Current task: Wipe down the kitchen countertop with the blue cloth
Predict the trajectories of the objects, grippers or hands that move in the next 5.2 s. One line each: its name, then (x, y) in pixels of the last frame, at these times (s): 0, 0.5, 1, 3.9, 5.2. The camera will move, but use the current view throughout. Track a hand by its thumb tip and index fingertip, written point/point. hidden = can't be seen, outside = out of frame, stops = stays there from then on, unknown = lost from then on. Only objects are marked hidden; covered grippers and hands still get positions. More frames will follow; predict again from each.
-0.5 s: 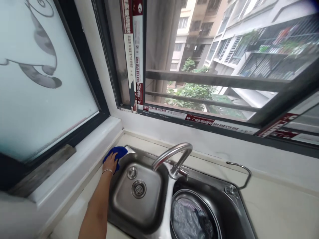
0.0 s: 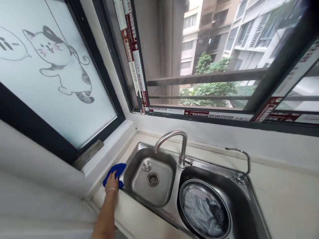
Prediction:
blue cloth: (114, 175) (110, 195) (133, 216) (162, 163) (178, 166)
left hand: (116, 177)/(115, 171) (116, 195)/(110, 197) (138, 218)/(129, 209) (164, 158)/(161, 156) (180, 170)/(183, 166)

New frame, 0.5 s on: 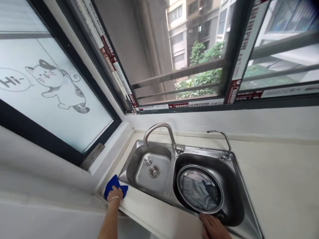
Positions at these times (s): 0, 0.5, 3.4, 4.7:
blue cloth: (115, 188) (136, 201) (159, 155) (172, 156)
left hand: (121, 187)/(116, 190) (139, 202)/(132, 197) (159, 151)/(157, 149) (174, 158)/(177, 155)

